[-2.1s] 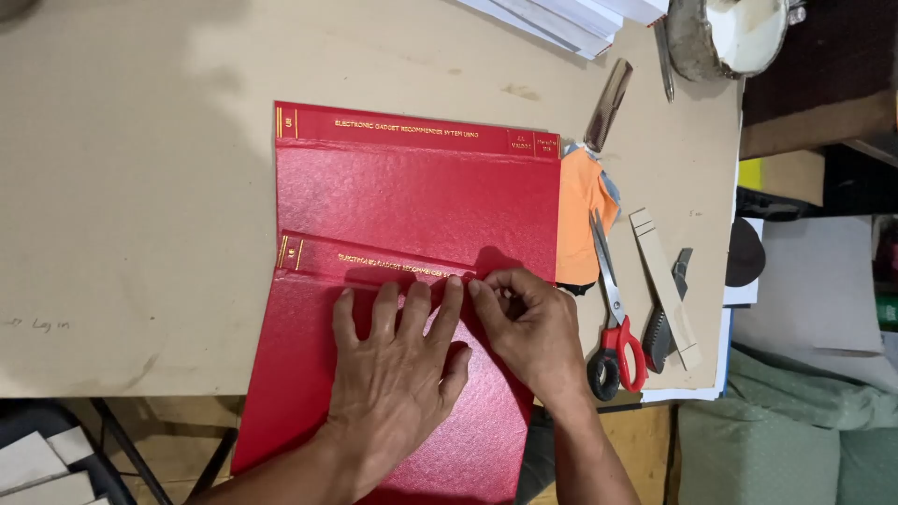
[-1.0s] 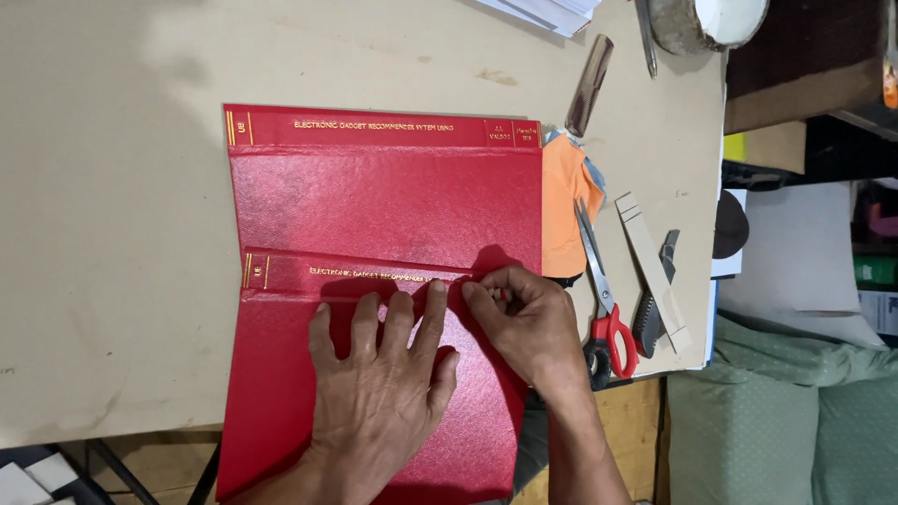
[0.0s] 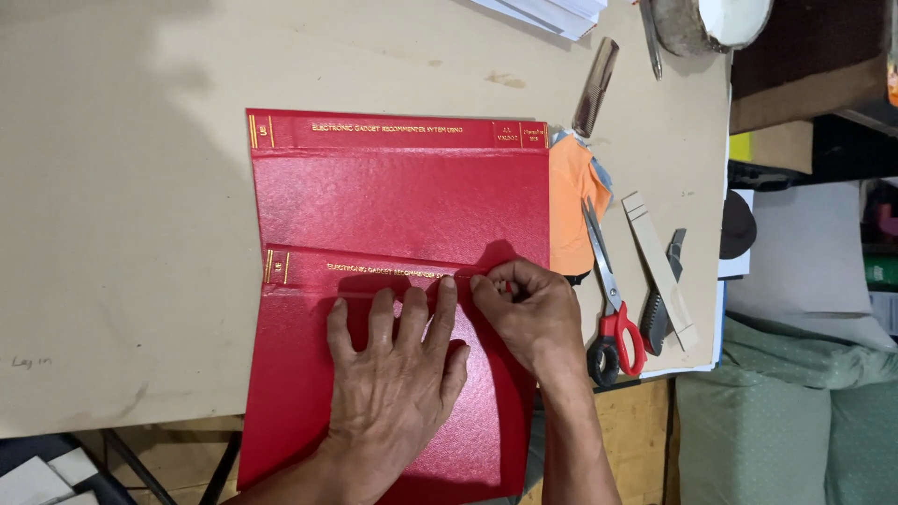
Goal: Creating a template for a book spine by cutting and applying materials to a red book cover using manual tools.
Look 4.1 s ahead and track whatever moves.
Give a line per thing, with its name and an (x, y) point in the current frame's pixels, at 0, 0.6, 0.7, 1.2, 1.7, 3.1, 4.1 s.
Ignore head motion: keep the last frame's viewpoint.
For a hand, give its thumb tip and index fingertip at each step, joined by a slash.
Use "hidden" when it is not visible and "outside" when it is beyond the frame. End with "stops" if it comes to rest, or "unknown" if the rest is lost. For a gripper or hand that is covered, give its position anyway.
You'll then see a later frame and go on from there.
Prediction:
scissors with red and black handles: (612, 295) (612, 295) (612, 295) (612, 295) (612, 295) (616, 326) (533, 454)
small red strip of cover material: (463, 276) (463, 275) (463, 276) (462, 296) (498, 329) (508, 362) (516, 364)
left hand: (466, 348)/(445, 278) (466, 346)/(447, 277) (464, 345)/(446, 278) (456, 310)/(445, 279) (478, 347)/(500, 322) (494, 376)/(526, 357) (500, 375)/(542, 355)
right hand: (476, 282)/(480, 299) (478, 283)/(480, 297) (477, 280)/(479, 297) (484, 298)/(481, 306) (506, 345)/(501, 336) (610, 399)/(633, 376) outside/(542, 499)

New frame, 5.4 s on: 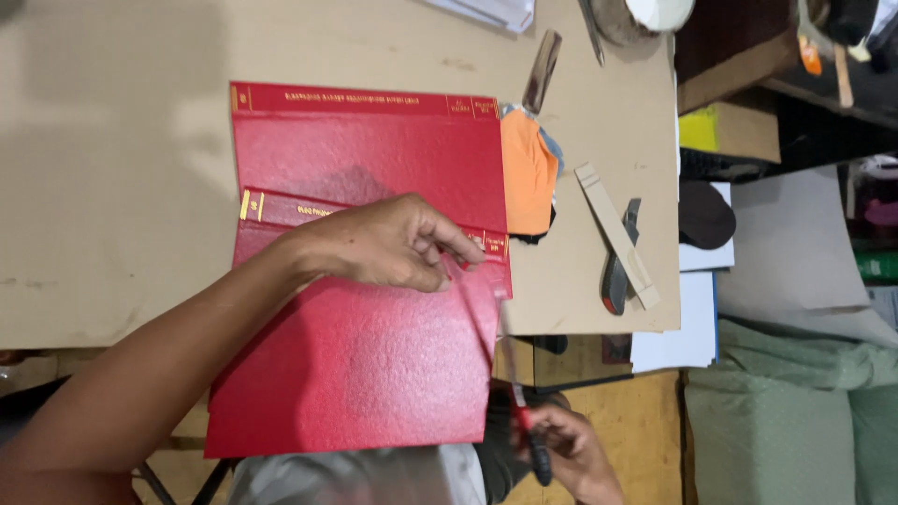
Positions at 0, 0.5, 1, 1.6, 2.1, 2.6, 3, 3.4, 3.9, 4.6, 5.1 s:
scissors with red and black handles: (516, 393) (565, 260) stops
small red strip of cover material: (455, 269) (452, 257) (473, 272) (501, 222) (461, 270) (430, 232) (422, 229) stops
left hand: (438, 287)/(483, 263) (431, 281)/(475, 254) (437, 289)/(489, 268) (500, 205)/(499, 176) (453, 284)/(453, 284) (418, 304)/(415, 242) (421, 296)/(411, 234) stops
right hand: (527, 446)/(521, 427) (574, 312)/(573, 299) (479, 277)/(478, 256) (511, 224)/(517, 207) (463, 282)/(467, 267) (434, 238)/(439, 229) (429, 234)/(434, 228) (431, 233)/(434, 229) (430, 232)/(433, 228) (438, 231)/(442, 223) (433, 231)/(435, 230)

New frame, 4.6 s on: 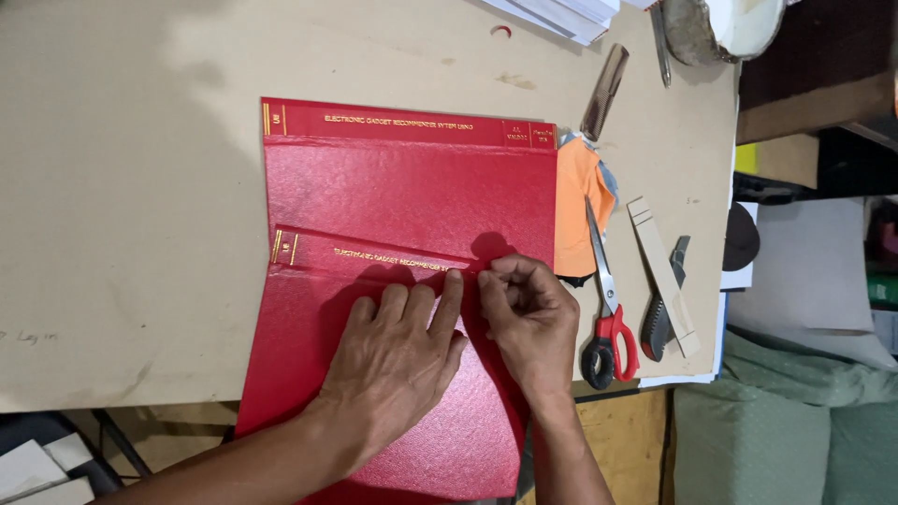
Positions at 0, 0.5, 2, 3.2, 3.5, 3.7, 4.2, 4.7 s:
red book cover with gold lettering: (390, 369) (392, 366) (392, 362) (391, 370) (405, 398) stops
small red strip of cover material: (470, 269) (468, 271) (469, 275) (470, 279) (493, 320) (505, 349) (514, 354) (541, 349)
left hand: (464, 341)/(452, 276) (465, 342)/(454, 275) (463, 339)/(455, 274) (455, 337)/(447, 278) (479, 334)/(494, 294) (470, 333)/(512, 306) (492, 365)/(510, 338) (508, 373)/(533, 360)
right hand: (486, 277)/(490, 268) (479, 276)/(481, 274) (481, 282)/(481, 286) (486, 282)/(485, 297) (493, 319)/(488, 317) (510, 343)/(511, 344) (527, 365)/(521, 355) (610, 377)/(624, 352)

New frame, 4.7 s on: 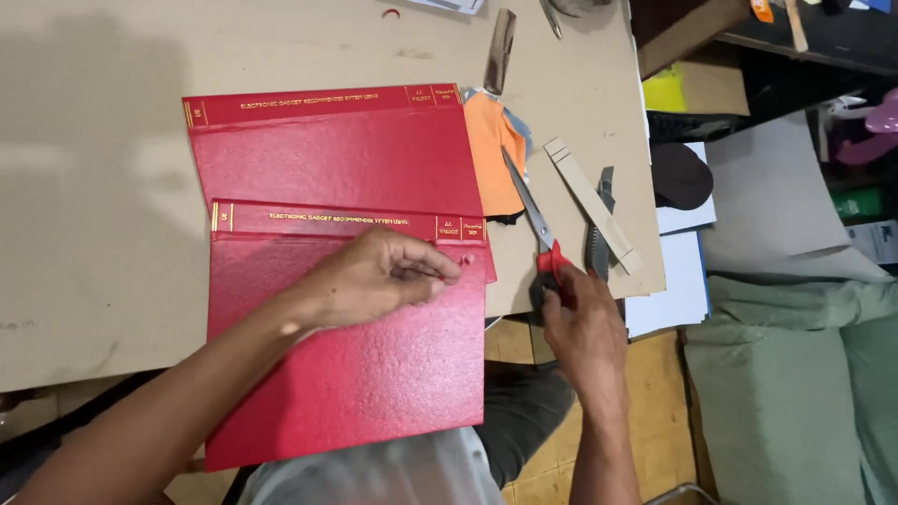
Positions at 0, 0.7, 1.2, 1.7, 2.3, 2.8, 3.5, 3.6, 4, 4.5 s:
scissors with red and black handles: (544, 238) (547, 359) (516, 398) (507, 389) (504, 391) (502, 394) (539, 353) (543, 339) (631, 176) (607, 167)
small red strip of cover material: (462, 265) (451, 276) (450, 284) (448, 290) (449, 293) (449, 293) hidden hidden hidden hidden
left hand: (436, 290)/(458, 278) (434, 297)/(466, 276) (439, 301)/(464, 282) (436, 308)/(468, 287) (434, 312)/(470, 290) (432, 313)/(470, 292) outside outside (297, 193)/(304, 207) (430, 451)/(455, 424)
right hand: (550, 295)/(560, 272) (550, 414)/(544, 399) (548, 444)/(530, 429) (542, 440)/(522, 421) (532, 435)/(519, 423) (532, 437)/(516, 423) (559, 386)/(544, 374) (565, 393)/(542, 373) (639, 224)/(645, 213) (427, 293)/(463, 235)

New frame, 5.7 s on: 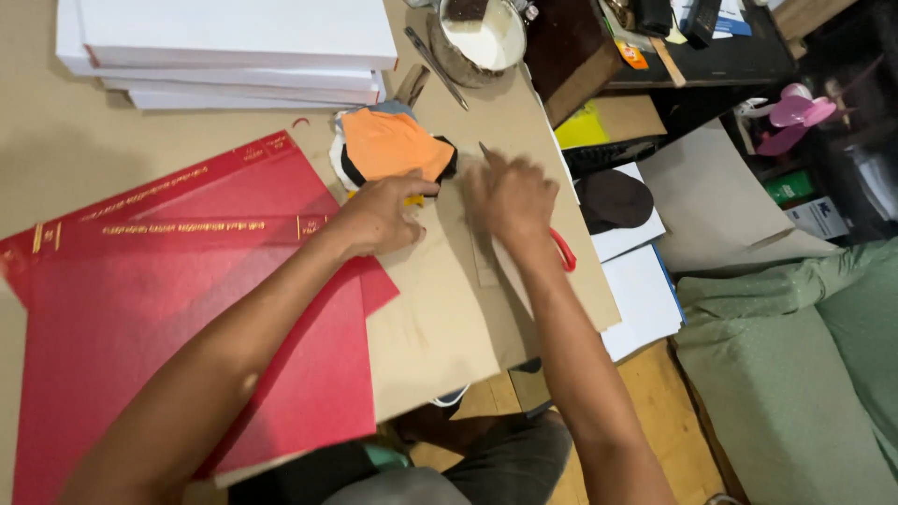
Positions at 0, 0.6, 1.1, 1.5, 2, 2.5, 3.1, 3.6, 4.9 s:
marked cardboard strip: (484, 255) (472, 196) stops
small red strip of cover material: hidden hidden (415, 219) (417, 212) (429, 206) (493, 276) (489, 198) (474, 212) (473, 194)
left hand: (418, 231)/(437, 189) (426, 213)/(433, 199) (425, 214)/(429, 208) (423, 203)/(427, 201) (427, 212)/(436, 181) (489, 285)/(503, 230) (479, 212)/(496, 190) (452, 191)/(441, 198) (466, 202)/(476, 182)
right hand: (471, 170)/(488, 161) (460, 86)/(497, 34) (510, 85)/(507, 50) (521, 91)/(509, 56) (528, 164)/(516, 139) (495, 284)/(514, 230) (497, 216)/(522, 168) (482, 202)/(496, 157) (483, 204)/(497, 164)

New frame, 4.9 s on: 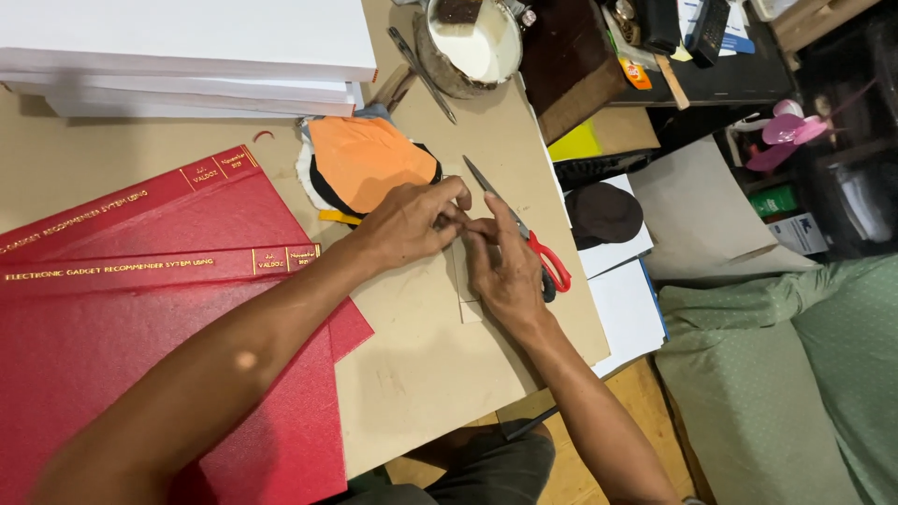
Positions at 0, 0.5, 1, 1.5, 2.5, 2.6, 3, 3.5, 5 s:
marked cardboard strip: (463, 267) (460, 252) (462, 247) (462, 245) (461, 242) stops
left hand: (453, 231)/(464, 211) (448, 230)/(449, 238) (440, 236)/(447, 239) (440, 235)/(444, 238) (440, 261)/(446, 257) (440, 263)/(442, 262) (440, 261)/(446, 261) (438, 259)/(447, 260) (446, 263)/(445, 262)
right hand: (470, 235)/(488, 194) (469, 249)/(472, 205) (486, 257)/(464, 244) (490, 262)/(466, 260) (481, 253)/(465, 241) (479, 254)/(464, 241) (482, 254)/(467, 242) (484, 254)/(466, 241) (494, 267)/(467, 241)

